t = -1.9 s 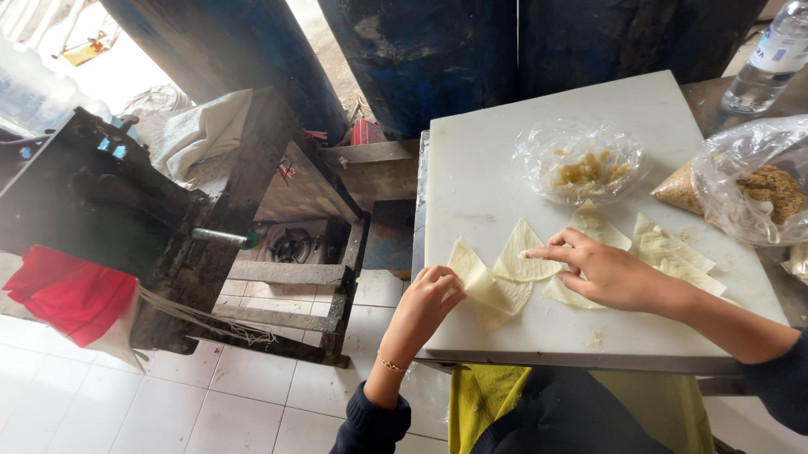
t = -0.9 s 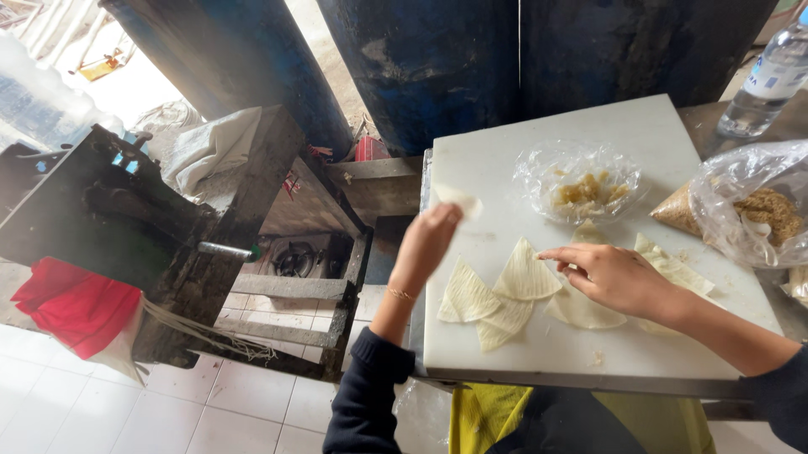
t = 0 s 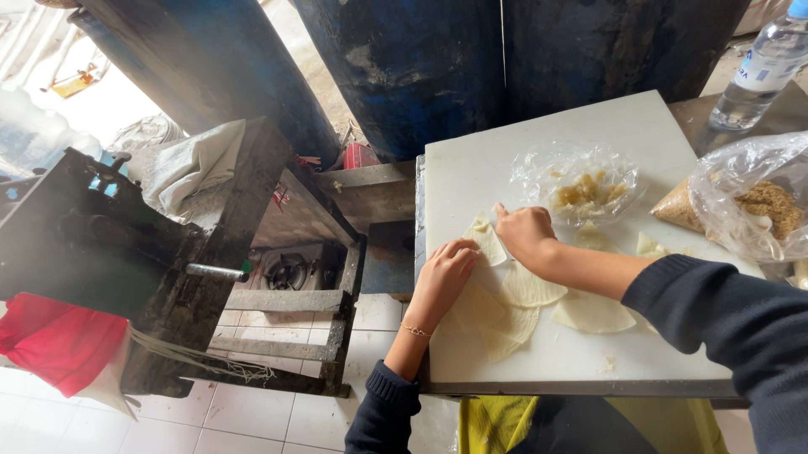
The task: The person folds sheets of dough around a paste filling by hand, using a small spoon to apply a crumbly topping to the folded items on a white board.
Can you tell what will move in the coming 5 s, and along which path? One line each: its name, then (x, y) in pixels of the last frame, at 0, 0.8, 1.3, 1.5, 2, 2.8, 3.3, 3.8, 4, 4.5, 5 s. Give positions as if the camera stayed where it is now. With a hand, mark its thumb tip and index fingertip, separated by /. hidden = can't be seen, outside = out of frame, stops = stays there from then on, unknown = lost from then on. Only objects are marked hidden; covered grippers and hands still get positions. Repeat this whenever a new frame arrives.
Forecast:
triangular dough sheet: (486, 241) (488, 239) (491, 239) (481, 249) (481, 249) (465, 245) (464, 241) (466, 242) (469, 244) (478, 238) (478, 238)
triangular dough sheet: (510, 333) (510, 333) (510, 333) (510, 333) (510, 333) (510, 333) (510, 333) (510, 333) (510, 333) (519, 329) (544, 350)
left hand: (472, 263)/(475, 257) (474, 261)/(477, 256) (475, 260)/(477, 254) (472, 258)/(474, 248) (464, 315)/(462, 300) (464, 326)/(460, 313) (463, 329)/(460, 314) (467, 329)/(462, 314) (469, 332)/(464, 317) (508, 359)/(507, 349) (519, 378)/(519, 366)
right hand: (519, 227)/(494, 203) (516, 209)/(483, 190) (512, 217)/(486, 198) (506, 213)/(480, 196) (518, 278)/(478, 276) (489, 272)/(483, 271) (484, 268)/(478, 258) (510, 264)/(457, 262) (508, 258)/(463, 249) (567, 316)/(520, 302) (574, 358)/(535, 319)

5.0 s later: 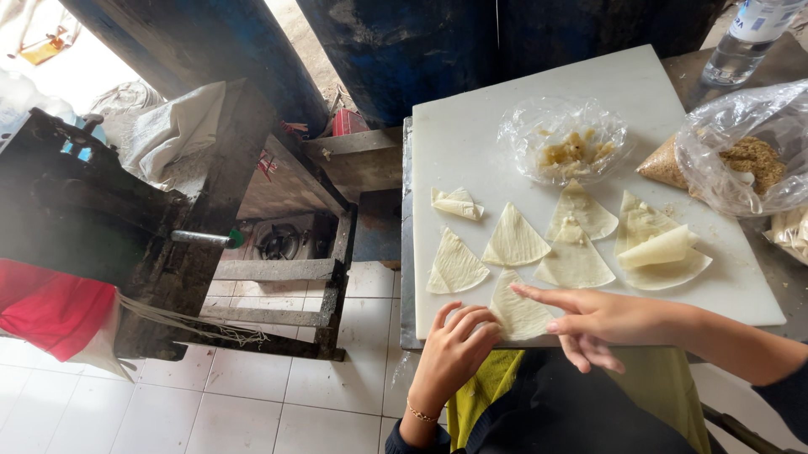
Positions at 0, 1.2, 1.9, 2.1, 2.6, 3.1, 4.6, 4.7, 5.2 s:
triangular dough sheet: (519, 310) (520, 268) stops
triangular dough sheet: (514, 240) (514, 240) (520, 251) (527, 256) (519, 253) (522, 221) (532, 218) stops
left hand: (498, 341)/(497, 329) (506, 325)/(507, 315) (496, 307)/(495, 279) (499, 276)/(514, 240) (488, 259)/(510, 247) (494, 221)/(503, 213) (487, 230)/(493, 217) (524, 244)/(529, 231) (625, 271)/(634, 232)
right hand: (550, 320)/(514, 284) (566, 276)/(515, 259) (554, 290)/(502, 282) (551, 290)/(504, 279) (554, 291)/(507, 271) (578, 283)/(548, 255) (670, 250)/(668, 235) (671, 248)/(667, 230) (663, 263)/(645, 234)

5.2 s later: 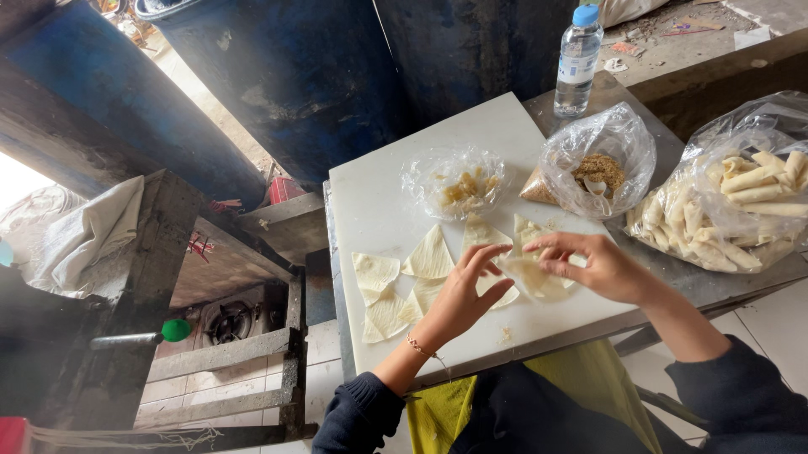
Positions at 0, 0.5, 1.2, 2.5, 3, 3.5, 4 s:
white plastic spoon: (598, 193) (598, 193) (598, 193) (597, 181) (619, 198) (621, 195) (631, 204)
triangular dough sheet: (528, 267) (498, 299) (504, 320) (499, 313) stops
left hand: (511, 286)/(510, 251) (484, 290)/(478, 281) (485, 334)/(479, 316) (483, 339)/(480, 336) (482, 339)/(478, 334) (487, 341)/(480, 334) (489, 341)/(483, 334)
right hand: (544, 271)/(526, 249) (514, 314)/(509, 292) (505, 298)/(502, 292) (604, 195)/(603, 188) (626, 207)/(625, 196) (627, 219)/(626, 209) (645, 232)/(645, 222)

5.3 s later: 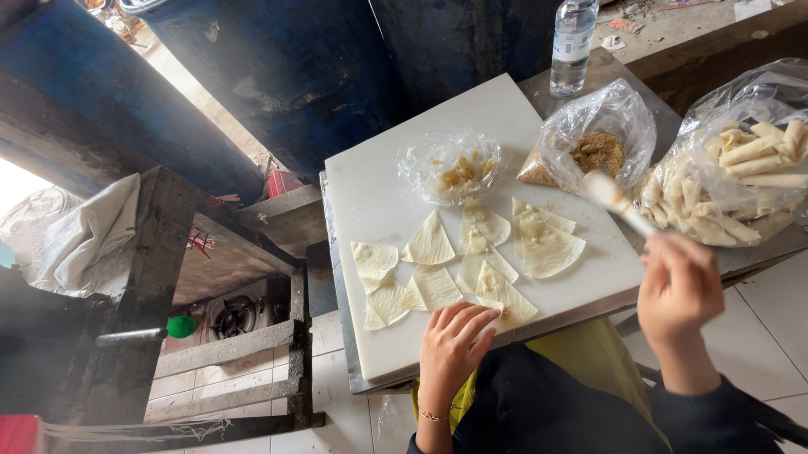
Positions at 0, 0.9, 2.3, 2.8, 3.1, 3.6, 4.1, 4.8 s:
white plastic spoon: (625, 209) (605, 178) stops
triangular dough sheet: (504, 298) (506, 302) (488, 300) (485, 299) (483, 298) (482, 298) (478, 294) (475, 293)
left hand: (493, 329)/(493, 312) (493, 334)/(500, 323) (484, 317)/(486, 312) (485, 313)/(484, 311) (486, 312)/(482, 309) (484, 311)/(480, 309) (480, 307)/(476, 304) (476, 307)/(473, 299)
right hand: (654, 246)/(650, 239) (548, 327)/(538, 309) (498, 306)/(495, 296) (495, 308)/(494, 300) (498, 314)/(491, 303) (499, 312)/(490, 302) (498, 305)/(485, 296) (490, 306)/(480, 289)

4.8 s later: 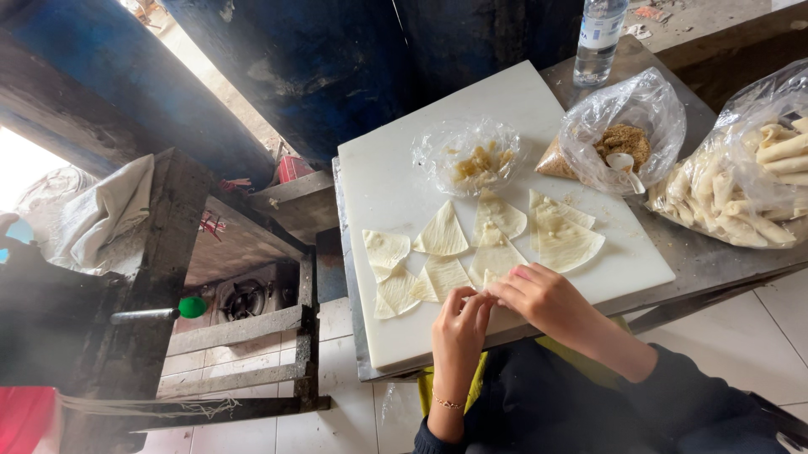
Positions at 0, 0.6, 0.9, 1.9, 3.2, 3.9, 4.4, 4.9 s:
triangular dough sheet: (489, 288) (488, 283) (485, 284) (482, 276) outside hidden hidden hidden
left hand: (489, 302)/(485, 293) (488, 300)/(483, 288) (487, 301)/(482, 284) (486, 293)/(478, 269) (485, 297)/(481, 290) (505, 317)/(507, 306) stops
right hand: (503, 300)/(493, 283) (500, 293)/(490, 281) (496, 290)/(489, 280) (497, 280)/(488, 268) outside (637, 182)/(636, 175) (626, 179)/(620, 172) (647, 195)/(639, 185)

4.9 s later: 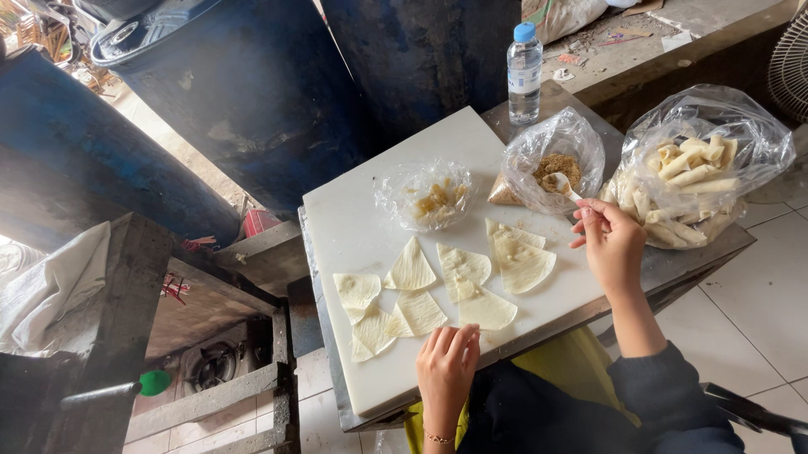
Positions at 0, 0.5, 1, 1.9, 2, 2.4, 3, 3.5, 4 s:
white plastic spoon: (571, 193) (558, 180) (550, 176) (550, 256) (535, 286) (516, 316) (519, 310) (582, 192) (569, 190)
left hand: (475, 334)/(473, 328) (474, 332)/(471, 317) (473, 330)/(470, 315) (475, 332)/(474, 322) (476, 332)/(475, 323) (477, 333)/(475, 323) (480, 332)/(478, 316) (487, 334)/(483, 306) (484, 336)/(486, 322)
right hand: (584, 209)/(576, 201) (569, 188)/(563, 179) (561, 184)/(553, 178) (585, 283)/(572, 276) (576, 304)/(562, 299) (555, 337)/(547, 333) (560, 328)/(549, 325) (599, 218)/(589, 210) (530, 306)/(529, 292)

